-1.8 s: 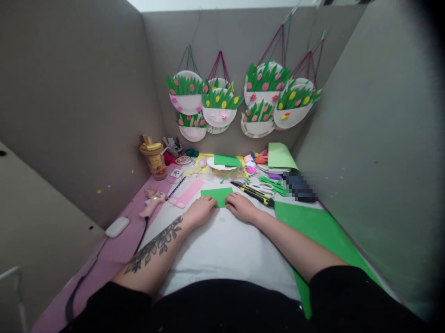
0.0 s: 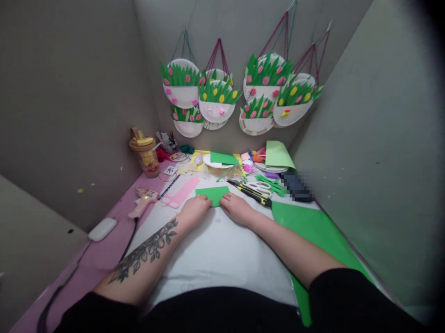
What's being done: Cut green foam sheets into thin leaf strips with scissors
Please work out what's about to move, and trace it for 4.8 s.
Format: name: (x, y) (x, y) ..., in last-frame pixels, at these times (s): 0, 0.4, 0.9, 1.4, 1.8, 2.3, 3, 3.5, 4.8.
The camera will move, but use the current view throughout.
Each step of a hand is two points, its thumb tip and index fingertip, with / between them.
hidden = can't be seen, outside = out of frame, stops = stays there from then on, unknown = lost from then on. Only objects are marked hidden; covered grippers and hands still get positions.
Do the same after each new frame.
left hand: (208, 208)/(208, 210) (214, 206)/(213, 207) (203, 204)/(202, 207) (201, 204)/(200, 208) (211, 205)/(211, 207) (203, 205)/(203, 208) (198, 205)/(197, 207) (211, 204)/(209, 207) (210, 209)/(210, 209)
right hand: (222, 206)/(221, 208) (218, 205)/(218, 206) (226, 201)/(226, 204) (229, 200)/(229, 203) (223, 203)/(222, 205) (227, 201)/(227, 204) (231, 199)/(231, 202) (220, 202)/(221, 205) (223, 208)/(215, 208)

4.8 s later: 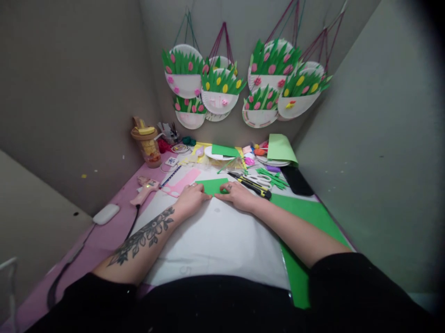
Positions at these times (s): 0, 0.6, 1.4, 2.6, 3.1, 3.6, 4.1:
left hand: (209, 199)/(210, 200) (195, 202)/(195, 204) (200, 195)/(203, 196) stops
right hand: (223, 199)/(215, 198) (237, 196)/(233, 198) (236, 200)/(228, 197) (232, 202)/(223, 197) stops

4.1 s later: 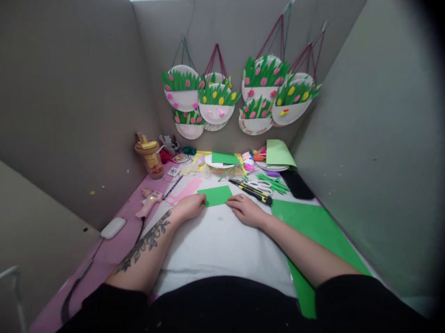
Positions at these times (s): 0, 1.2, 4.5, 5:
black and yellow utility knife: (254, 192) (254, 192) (245, 188) (246, 188)
right hand: (233, 209)/(224, 205) (230, 211)/(223, 203) (248, 193)/(247, 188) (249, 193)/(250, 187)

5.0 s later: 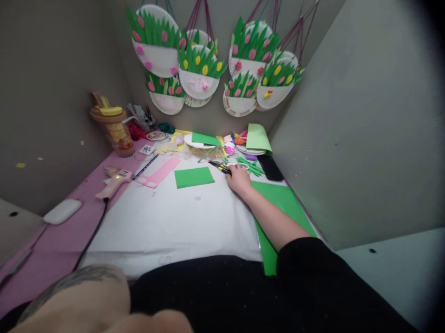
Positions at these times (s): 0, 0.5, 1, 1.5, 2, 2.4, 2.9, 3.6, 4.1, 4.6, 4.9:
black and yellow utility knife: (225, 169) (224, 169) (225, 174) (225, 176) (225, 180) (226, 180) (228, 179) (225, 174) (225, 175) (224, 176) (221, 177)
right hand: (227, 174)/(228, 169) (226, 175)/(228, 169) (228, 177)/(226, 170) (228, 178)/(222, 172) (229, 180)/(218, 174) (230, 181)/(218, 176) (233, 180)/(221, 174) (229, 176)/(218, 169) (230, 177)/(218, 170) (229, 179)/(217, 172) (225, 180)/(214, 174)

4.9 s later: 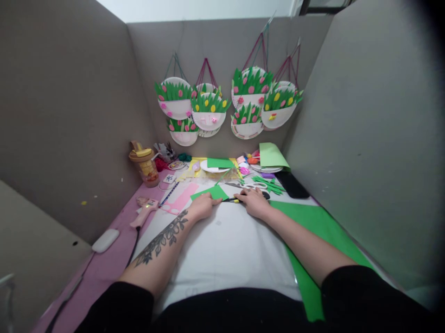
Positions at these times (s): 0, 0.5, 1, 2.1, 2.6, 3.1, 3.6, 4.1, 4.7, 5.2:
black and yellow utility knife: (240, 199) (239, 196) (237, 196) (230, 204) (223, 209) (235, 192) (240, 190) (252, 197) stops
thin green strip: hidden hidden hidden hidden hidden hidden (220, 186) (234, 194) (212, 193) (197, 185)
left hand: (212, 205)/(222, 200) (209, 201)/(212, 199) (208, 205)/(214, 204) (208, 208)/(208, 208) (205, 207)/(211, 206) (203, 206)/(210, 206) (211, 196)/(210, 202) (223, 203)/(220, 210) (225, 198)/(225, 199) (209, 185)/(207, 190)
right hand: (244, 201)/(233, 196) (244, 198)/(232, 193) (244, 198)/(231, 193) (237, 207)/(225, 200) (230, 211)/(217, 204) (241, 198)/(233, 189) (235, 198)/(232, 200) (236, 188)/(242, 195) (230, 196)/(233, 198) (259, 186)/(258, 185)

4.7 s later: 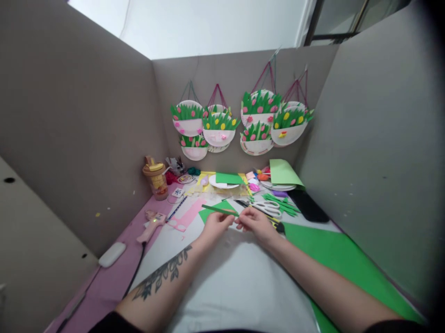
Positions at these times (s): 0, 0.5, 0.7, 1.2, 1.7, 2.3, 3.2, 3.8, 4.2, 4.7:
white-handled scissors: (261, 206) (264, 207) (264, 207) (276, 203) (234, 219) (231, 225) stops
thin green strip: (220, 211) (206, 201) (208, 202) (204, 200) (197, 195) stops
left hand: (234, 217)/(234, 218) (217, 202)/(215, 207) (222, 206)/(218, 211) (214, 201)/(213, 207) (211, 198)/(209, 202) (212, 201)/(209, 203) stops
right hand: (239, 216)/(243, 218) (271, 206)/(269, 204) (269, 210)/(268, 205) (281, 204)/(284, 201) (240, 232)/(236, 238) (232, 243)/(235, 241) stops

